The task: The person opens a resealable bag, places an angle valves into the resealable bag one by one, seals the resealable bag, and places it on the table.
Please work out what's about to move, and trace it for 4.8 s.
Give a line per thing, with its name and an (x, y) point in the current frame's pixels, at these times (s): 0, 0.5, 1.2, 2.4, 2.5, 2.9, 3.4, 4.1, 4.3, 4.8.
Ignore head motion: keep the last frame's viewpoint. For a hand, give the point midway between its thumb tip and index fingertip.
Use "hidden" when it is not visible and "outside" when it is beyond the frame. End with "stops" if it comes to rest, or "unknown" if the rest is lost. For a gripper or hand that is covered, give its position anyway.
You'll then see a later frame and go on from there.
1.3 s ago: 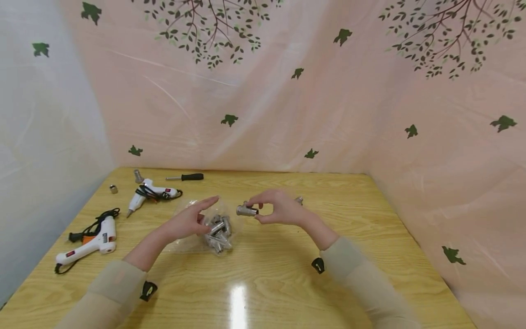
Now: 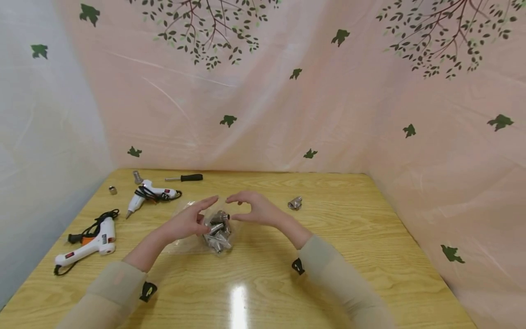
silver angle valve: (295, 204) (295, 204) (295, 204) (293, 204) (292, 203) (280, 200) (244, 213) (220, 231) (220, 231) hidden
right hand: (230, 210) (259, 200) (292, 199) (297, 202) (295, 201) (283, 200) (246, 213) (223, 234) (225, 232) (228, 241)

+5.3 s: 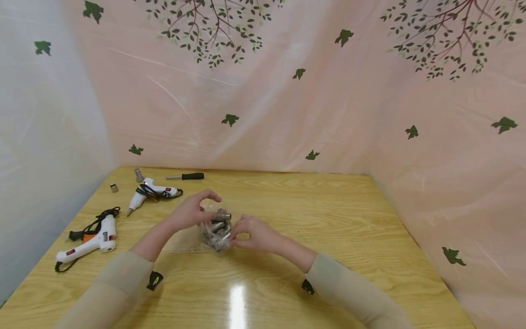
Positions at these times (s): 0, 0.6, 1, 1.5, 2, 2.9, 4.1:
clear resealable plastic bag: (209, 231) (211, 228) (221, 212) (255, 204) (261, 209) stops
left hand: (220, 207) (225, 198) (212, 167) (222, 172) (234, 182) stops
right hand: (230, 244) (238, 240) (260, 211) (294, 179) (302, 181) (241, 182) (255, 184)

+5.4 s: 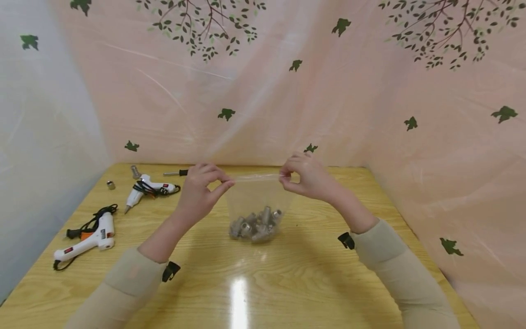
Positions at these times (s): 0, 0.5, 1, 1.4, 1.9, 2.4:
left hand: (234, 184) (231, 183) (222, 179) (226, 195) (254, 226) (250, 221)
right hand: (282, 179) (302, 179) (299, 201) (285, 192) (284, 195) (284, 187)

